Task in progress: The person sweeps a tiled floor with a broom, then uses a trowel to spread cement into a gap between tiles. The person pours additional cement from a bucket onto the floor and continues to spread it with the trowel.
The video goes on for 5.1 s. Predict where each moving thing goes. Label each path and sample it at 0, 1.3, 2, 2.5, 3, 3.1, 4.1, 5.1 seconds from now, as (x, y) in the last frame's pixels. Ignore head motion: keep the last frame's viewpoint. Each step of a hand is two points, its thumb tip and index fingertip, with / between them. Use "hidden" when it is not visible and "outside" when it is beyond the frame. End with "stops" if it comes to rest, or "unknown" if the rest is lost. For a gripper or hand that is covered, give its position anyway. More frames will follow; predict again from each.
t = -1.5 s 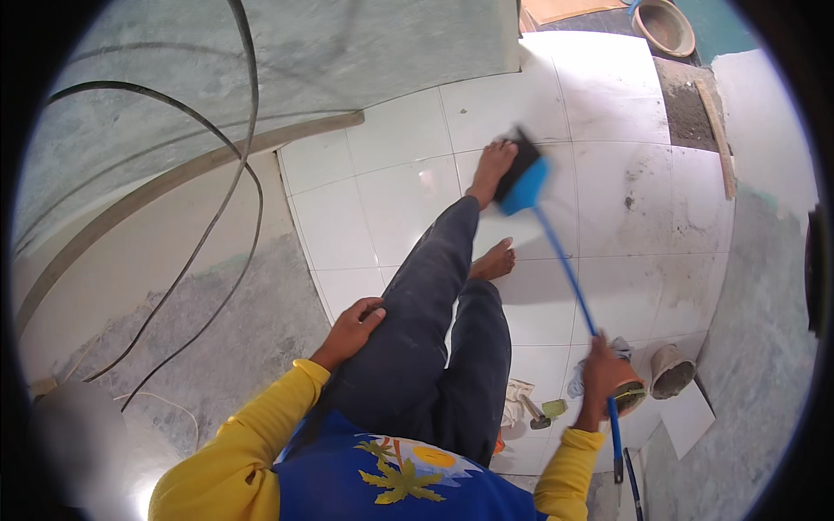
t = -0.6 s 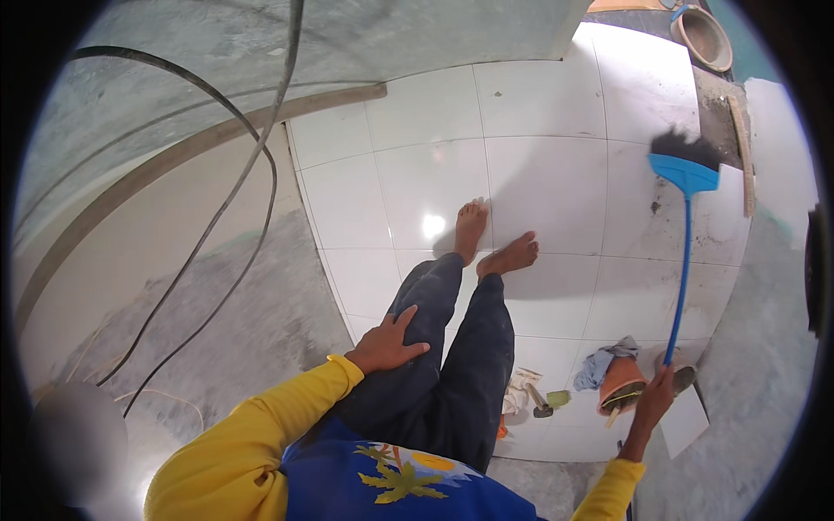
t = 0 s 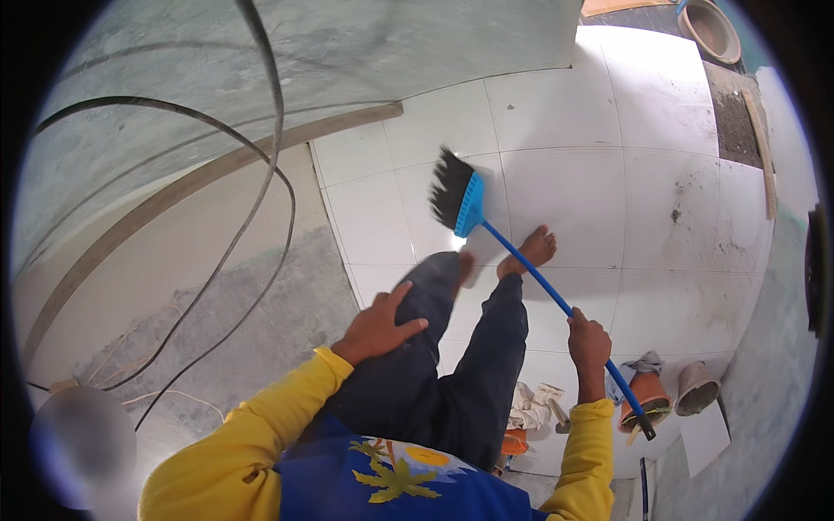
blue broom with black bristles: (530, 268) (538, 260) (559, 265) (570, 231) (575, 231) (593, 237) (658, 218) (719, 219)
left hand: (424, 329)/(406, 289) (422, 309)/(404, 265) (429, 315)/(413, 271) (446, 287)/(434, 245) (451, 273)/(437, 230) (449, 287)/(434, 238) (502, 308)/(493, 265) (513, 298)/(507, 254)
right hand: (571, 323)/(575, 314) (569, 310)/(572, 307) (586, 320)/(588, 311) (598, 291)/(600, 286) (602, 287)/(603, 287) (625, 305)/(626, 300) (668, 313)/(673, 303) (700, 313)/(708, 302)

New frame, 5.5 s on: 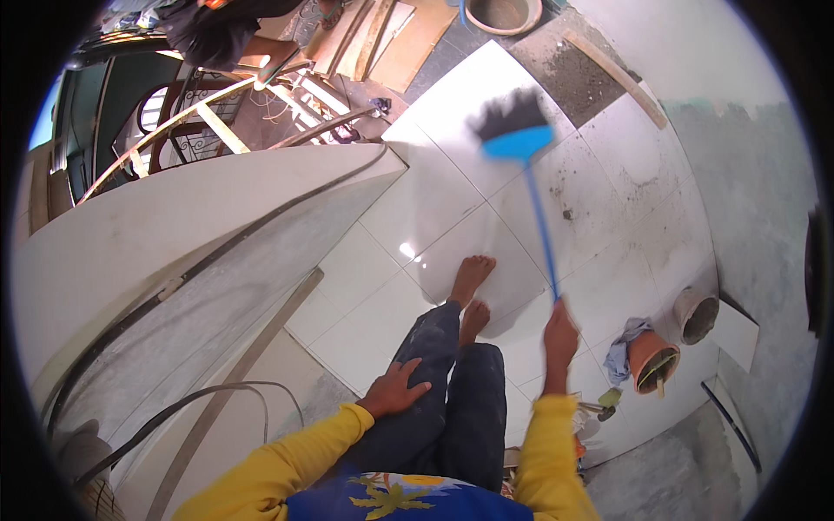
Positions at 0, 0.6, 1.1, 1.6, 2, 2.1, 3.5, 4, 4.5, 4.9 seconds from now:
blue broom with black bristles: (543, 234) (516, 307) (459, 327) (550, 249) (486, 334) (484, 336) (521, 311) (468, 353) (479, 341) (565, 271)
left hand: (427, 389)/(415, 360) (419, 382)/(408, 354) (425, 384)/(414, 355) (422, 393)/(412, 362) (419, 392)/(404, 357) (415, 390)/(397, 355) (417, 382)/(403, 347) (402, 400)/(388, 376) (395, 404)/(383, 381) (390, 402)/(380, 377)
right hand: (555, 307)/(561, 299) (518, 384)/(526, 372) (481, 410)/(488, 395) (545, 341)/(555, 326) (503, 397)/(508, 386) (501, 397)/(505, 386) (542, 367)/(544, 355) (500, 410)/(503, 399) (502, 414)/(509, 400) (555, 347)/(561, 337)

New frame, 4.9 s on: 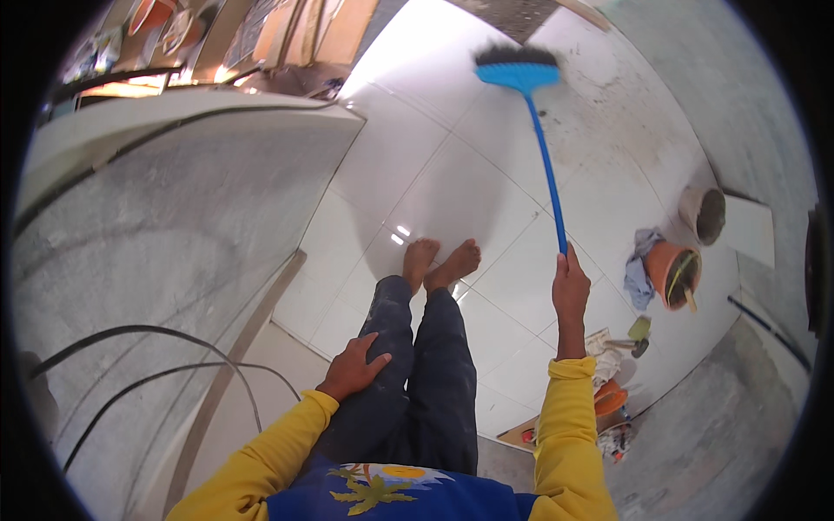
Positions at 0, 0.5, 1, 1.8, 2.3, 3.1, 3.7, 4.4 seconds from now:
blue broom with black bristles: (549, 169) (511, 365) (550, 116) (517, 230) (508, 314) (533, 296) (535, 305) (529, 312)
left hand: (388, 358)/(373, 333) (404, 315)/(389, 281) (403, 284)/(392, 255) (399, 254)/(390, 222) (396, 266)/(390, 232) (396, 305)/(391, 271) (409, 288)/(403, 260) (406, 289)/(399, 262)
right hand: (562, 255)/(567, 245) (497, 441)/(503, 433) (553, 185)/(559, 180) (497, 318)/(501, 310) (470, 408)/(476, 407) (493, 358)/(494, 352) (498, 371)/(504, 366) (497, 378)/(499, 372)

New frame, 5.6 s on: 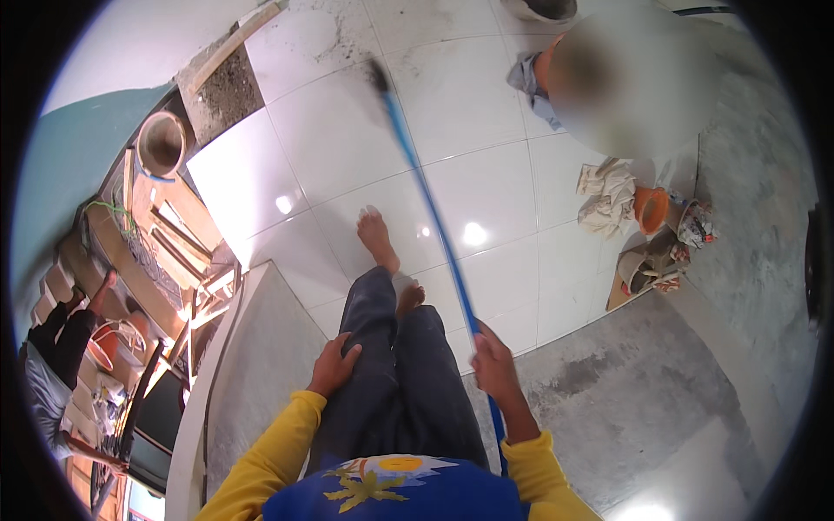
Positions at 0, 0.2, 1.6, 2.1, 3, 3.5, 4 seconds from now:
blue broom with black bristles: (437, 219) (558, 291) (537, 183) (552, 97) outside outside outside
left hand: (358, 347)/(348, 332) (360, 342)/(348, 327) (403, 302)/(384, 289) (421, 261)/(396, 248) (361, 18)/outside unknown
right hand: (478, 336)/(472, 326) (549, 320)/(542, 325) (552, 248)/(557, 233) (560, 153)/(560, 142) outside outside outside

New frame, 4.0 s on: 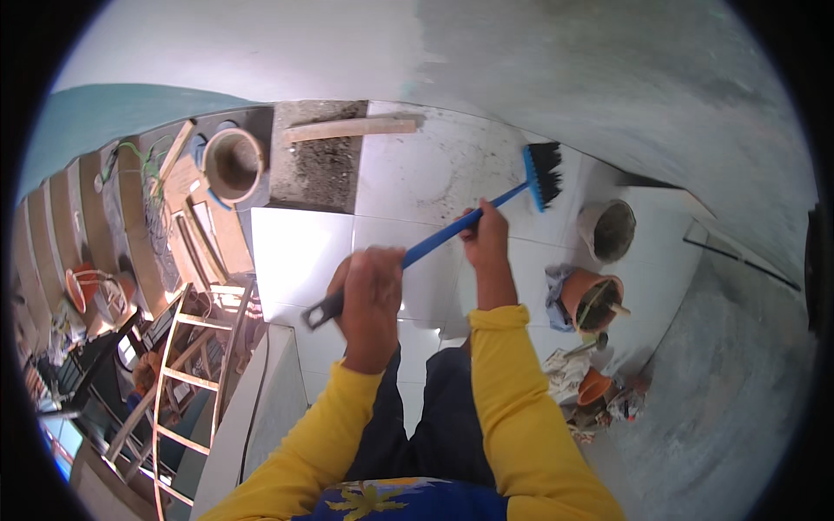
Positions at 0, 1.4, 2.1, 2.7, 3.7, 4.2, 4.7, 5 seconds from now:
blue broom with black bristles: (456, 228) (463, 276) (419, 281) (461, 269) (307, 249) (439, 345) (330, 292) (227, 257)
short wooden plank: (352, 128) (268, 143) (182, 318) (299, 308) (304, 291) stops
left hand: (347, 262)/(371, 286) (291, 144)/(282, 128) (154, 340)/(143, 336) (264, 272)/(263, 272) (269, 424)/(265, 381) (271, 460)/(296, 457) (184, 411)/(217, 425) (99, 432)/(122, 440)
right hand: (482, 204)/(477, 209) (457, 281)/(450, 279) (407, 295)/(401, 291) (462, 249)/(457, 249) (318, 236)/(315, 245) (466, 303)/(455, 309) (369, 249)/(355, 259) (254, 227)/(245, 242)

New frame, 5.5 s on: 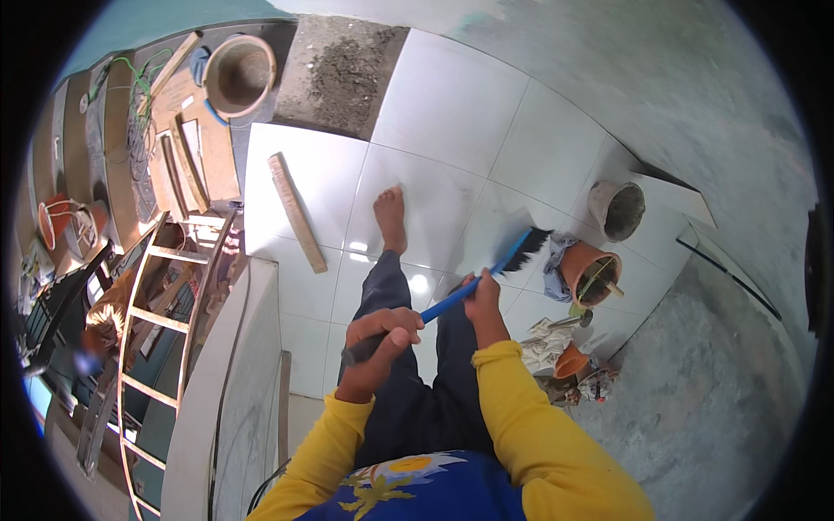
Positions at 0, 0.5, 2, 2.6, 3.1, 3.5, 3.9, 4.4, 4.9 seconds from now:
blue broom with black bristles: (463, 293) (265, 154) (564, 267) (609, 255) (604, 234) (531, 251) (429, 212) (451, 277) (327, 257)
right hand: (480, 268)/(470, 271) (254, 150)/(260, 158) (546, 237)/(539, 243) (580, 217)/(576, 223) (583, 186)/(580, 192) (502, 193)/(496, 187) (434, 155)/(440, 148) (473, 229)/(474, 228) (357, 220)/(363, 221)

